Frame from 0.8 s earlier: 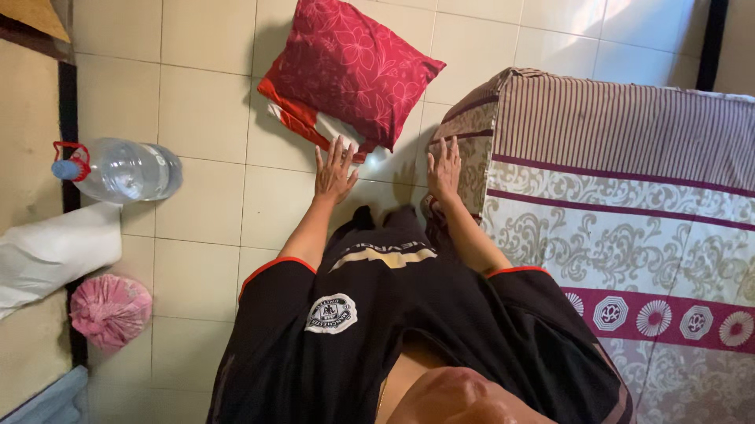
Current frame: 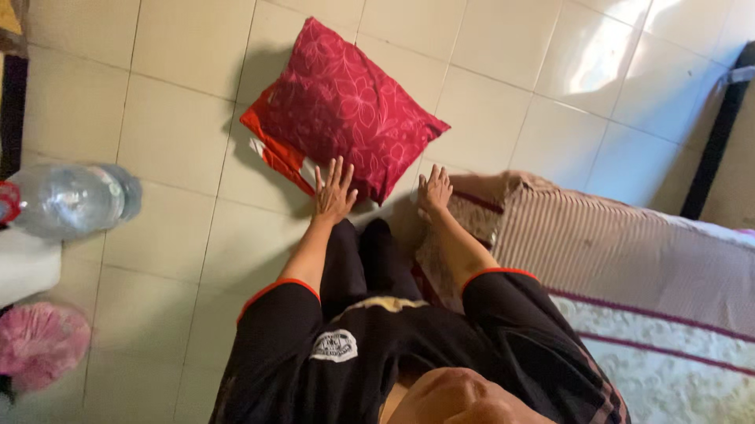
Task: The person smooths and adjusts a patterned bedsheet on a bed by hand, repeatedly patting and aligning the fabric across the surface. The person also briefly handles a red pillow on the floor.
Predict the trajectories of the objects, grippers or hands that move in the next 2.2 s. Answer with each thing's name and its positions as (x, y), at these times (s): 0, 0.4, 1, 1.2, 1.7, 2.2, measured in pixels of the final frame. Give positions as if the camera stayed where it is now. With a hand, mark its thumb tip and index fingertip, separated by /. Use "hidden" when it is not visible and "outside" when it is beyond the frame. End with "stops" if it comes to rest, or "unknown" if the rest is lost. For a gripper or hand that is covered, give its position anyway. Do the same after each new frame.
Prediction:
red floral pillow: (350, 110) (350, 110) (356, 114) (357, 110) (366, 98) (510, 174)
left hand: (356, 191)/(351, 164) (361, 165)/(358, 143) (366, 165)/(362, 145) (361, 163)/(355, 142) (326, 151)/(308, 126) (415, 159)/(414, 122)
right hand: (419, 172)/(437, 159) (406, 149)/(425, 146) (396, 142)/(415, 145) (394, 142)/(415, 147) (380, 106)/(407, 98) (579, 253)/(616, 251)

